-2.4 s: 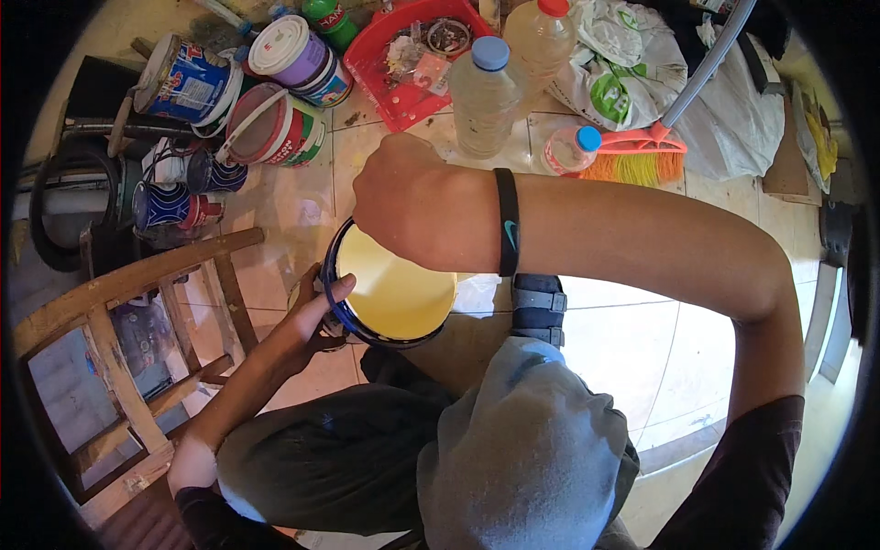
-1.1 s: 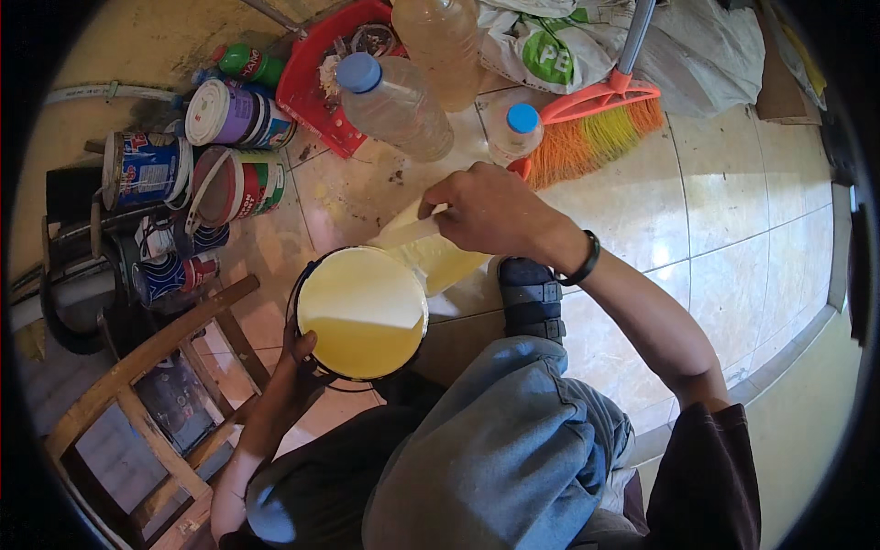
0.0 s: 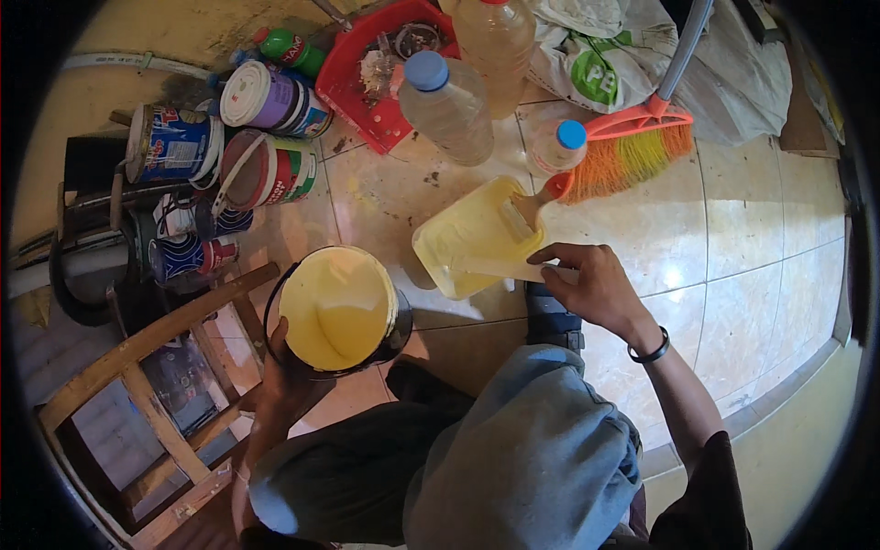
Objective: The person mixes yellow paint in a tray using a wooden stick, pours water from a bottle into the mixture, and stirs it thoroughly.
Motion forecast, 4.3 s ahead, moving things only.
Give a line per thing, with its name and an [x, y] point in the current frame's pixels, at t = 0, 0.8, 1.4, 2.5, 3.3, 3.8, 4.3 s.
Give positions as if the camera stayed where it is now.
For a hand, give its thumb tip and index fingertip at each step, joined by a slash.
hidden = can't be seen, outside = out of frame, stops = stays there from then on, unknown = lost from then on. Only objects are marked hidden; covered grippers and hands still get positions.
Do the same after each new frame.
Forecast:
dark blue bucket of yellow paint: [341, 311] [343, 314] [344, 305] [332, 251] stops
dark blue paint-stained bucket lid: hidden hidden hidden [340, 340] [340, 340] [340, 332] [315, 347]
wooden stirring stick: [509, 269] [503, 255] [515, 259] [516, 242] [546, 240] stops
left hand: [285, 318]/[318, 300] [351, 364]/[286, 323] [305, 340]/[306, 316] [269, 318]/[281, 300] [345, 362]/[355, 356] [346, 353]/[352, 349] [332, 359]/[337, 361]
right hand: [549, 275]/[539, 263] [553, 292]/[544, 269] [563, 293]/[558, 277] [564, 281]/[557, 264] [557, 270]/[556, 236] [547, 262]/[536, 230] [323, 354]/[285, 327]

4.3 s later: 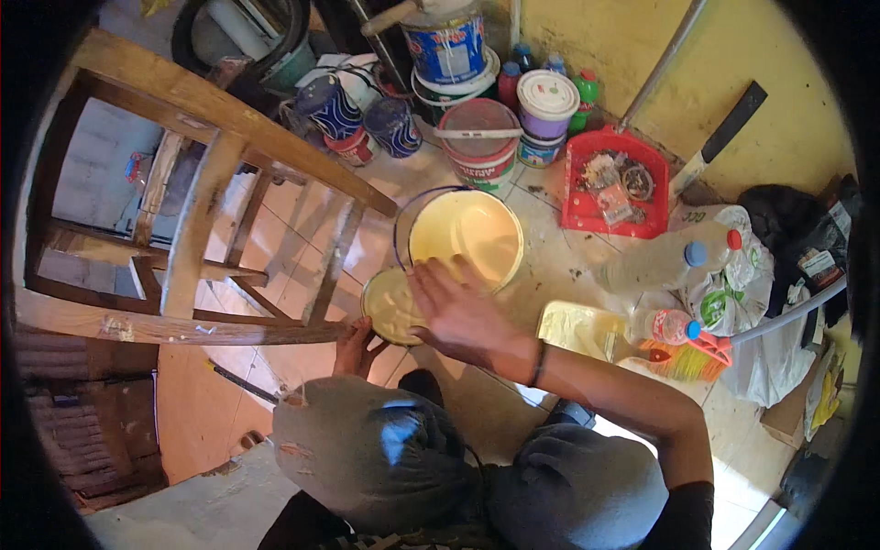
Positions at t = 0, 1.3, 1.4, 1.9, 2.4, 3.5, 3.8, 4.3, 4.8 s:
dark blue paint-stained bucket lid: [393, 305] [484, 239] [482, 239] [490, 248] stops
wooden stirring stick: [603, 370] [603, 370] [603, 370] [603, 370] hidden [596, 363] [581, 355] [598, 358] [593, 356]
small water bottle with red label: [663, 326] [663, 326] [663, 326] [687, 332] [618, 369] [501, 340] stops
small blue bottle cap: [693, 330] [693, 330] [693, 330] [722, 347] [697, 394] [644, 411] stops
left hand: [365, 319]/[367, 324] [477, 294]/[487, 248] [474, 294]/[484, 249] [578, 330]/[601, 273] [613, 409]/[637, 353] [492, 345]/[496, 320] [482, 362]/[491, 322] [485, 362]/[496, 320] [490, 356]/[498, 318]
right hand: [415, 321]/[413, 273] [738, 306]/[756, 286] [734, 301]/[752, 282] [709, 343]/[725, 339] [678, 412]/[704, 379] [606, 390]/[610, 375] [608, 388]/[613, 388] [617, 380]/[619, 380] [609, 369]/[611, 366]

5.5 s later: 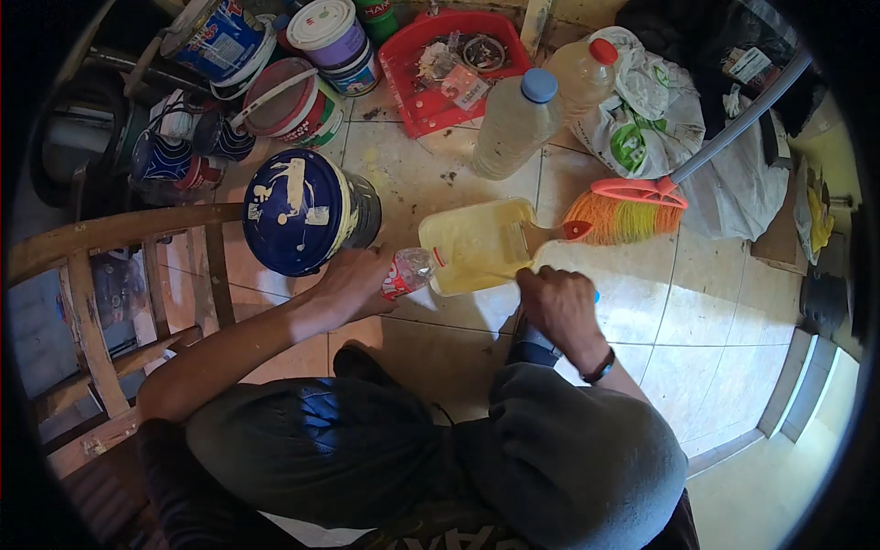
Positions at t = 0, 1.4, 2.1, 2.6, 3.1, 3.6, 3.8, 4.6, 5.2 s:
wooden stirring stick: [492, 275] [485, 275] [503, 267] [481, 276] [478, 275] [475, 272] [519, 244] [478, 272] [498, 275]
left hand: [392, 306]/[380, 262] [394, 306]/[386, 262] [391, 311]/[397, 267] [394, 306]/[392, 263] [405, 304]/[406, 253] [406, 306]/[407, 257] [404, 305]/[404, 258] [414, 297]/[411, 244] [400, 314]/[384, 269]
right hand: [529, 285]/[533, 288] [523, 288]/[527, 286] [534, 276]/[541, 275] [512, 296]/[513, 288] [509, 298]/[508, 288] [506, 295]/[505, 286] [530, 270]/[529, 262] [511, 296]/[510, 285] [527, 294]/[530, 289]

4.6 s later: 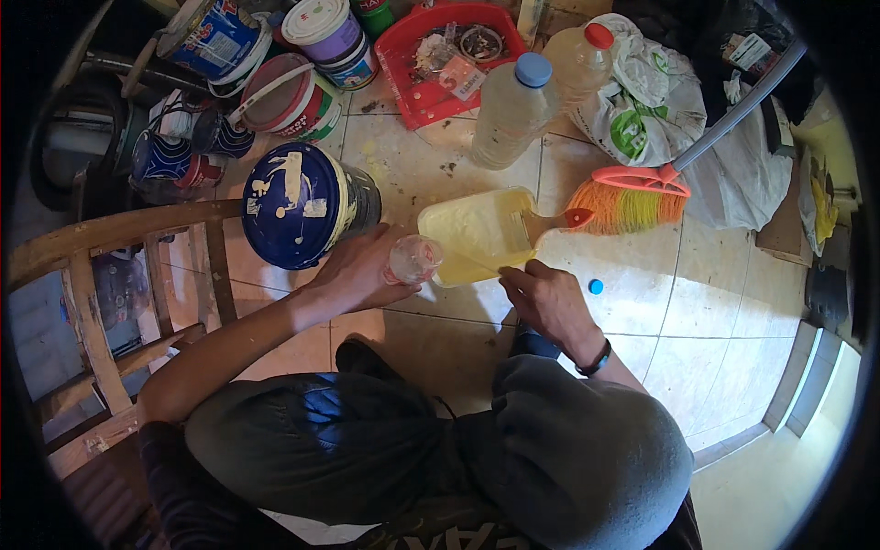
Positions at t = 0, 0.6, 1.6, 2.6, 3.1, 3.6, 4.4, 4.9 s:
wooden stirring stick: [478, 264] [499, 267] [505, 252] [510, 257] [519, 264] [526, 272] [501, 274] [543, 229]
small water bottle with red label: [413, 260] [412, 274] [410, 273] [384, 260] hidden hidden hidden hidden
paintbrush with orange handle: [550, 223] [550, 223] [550, 223] [550, 223] [577, 217] [531, 217] [465, 219] [469, 217]
left hand: [414, 290]/[410, 236] [400, 307]/[384, 262] [397, 311]/[383, 261] [391, 298]/[383, 234] [548, 243]/[572, 205] [538, 224]/[557, 219] [460, 224]/[455, 207] [462, 211]/[449, 208]
right hand: [512, 286]/[511, 276] [528, 285]/[531, 279] [530, 277]/[531, 270] [529, 277]/[530, 262] [510, 297]/[510, 280] [539, 296]/[540, 286] [514, 292]/[514, 279] [556, 240]/[557, 232]

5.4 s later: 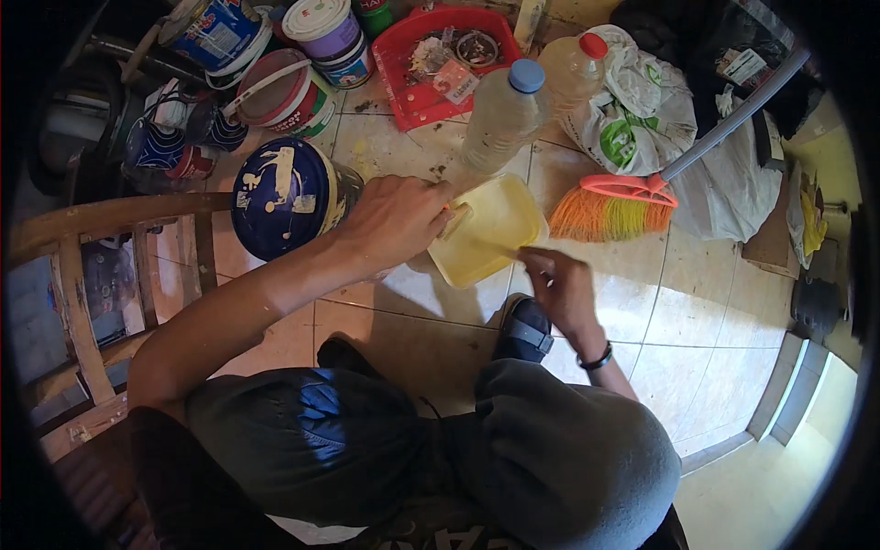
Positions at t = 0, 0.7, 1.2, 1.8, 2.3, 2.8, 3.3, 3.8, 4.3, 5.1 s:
wooden stirring stick: [506, 252] [506, 255] [494, 279] [493, 274] [525, 257] [497, 241] [521, 251] [525, 248] [516, 239] [549, 261]
paintbrush with orange handle: [455, 216] [474, 219] [459, 200] [450, 209] [456, 217] [462, 226] [468, 235] [460, 233] [464, 242] [464, 226]
left hand: [445, 216]/[440, 200] [466, 228]/[458, 213] [452, 200]/[439, 188] [445, 225]/[440, 206] [446, 221]/[443, 201] [448, 203]/[444, 182] [442, 235]/[445, 221] [412, 256]/[430, 242] [428, 260]/[442, 248] [446, 234]/[435, 220]
right hand: [526, 266]/[523, 257] [531, 272]/[526, 257] [504, 303]/[502, 283] [508, 301]/[505, 278] [539, 266]/[540, 259] [505, 258]/[507, 243] [542, 261]/[541, 255] [539, 265]/[539, 256] [532, 259]/[533, 250] [567, 280]/[566, 270]

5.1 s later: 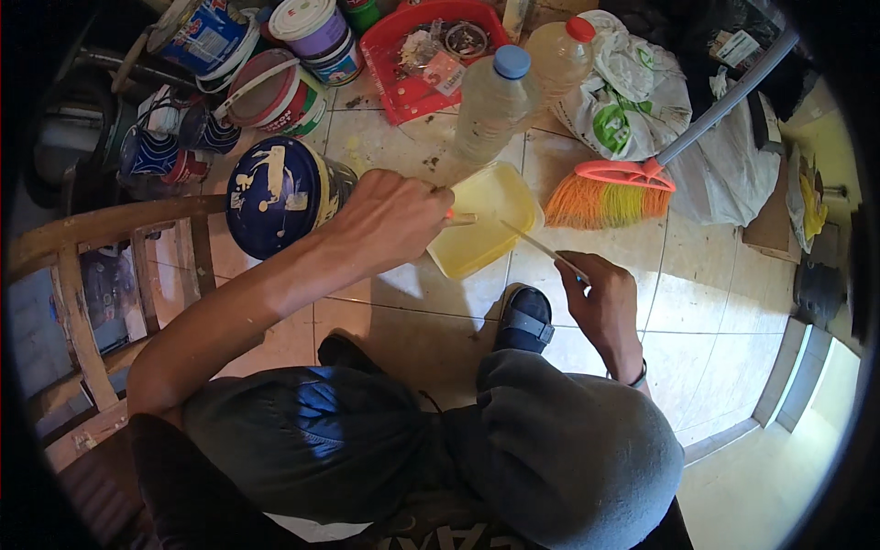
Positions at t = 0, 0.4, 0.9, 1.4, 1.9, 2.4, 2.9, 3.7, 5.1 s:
wooden stirring stick: [543, 249] [483, 241] [499, 234] [526, 227] [533, 214] [517, 234] [495, 242] [481, 248] [511, 221]
paintbrush with orange handle: [457, 217] [463, 209] [464, 207] [447, 207] [437, 190] [437, 186] [444, 192] [453, 182] [441, 196]
left hand: [437, 226]/[426, 213] [454, 201]/[451, 185] [446, 200]/[453, 181] [426, 203]/[423, 194] [424, 193]/[411, 181] [433, 195]/[418, 178] [437, 198]/[423, 182] [444, 188]/[424, 178] [435, 204]/[421, 190]
right hand: [563, 267]/[561, 258] [526, 268]/[509, 253] [542, 254]/[528, 242] [553, 248]/[550, 235] [540, 237]/[541, 226] [540, 255]/[538, 245] [519, 268]/[515, 252] [511, 269]/[505, 255] [537, 234]/[545, 239]

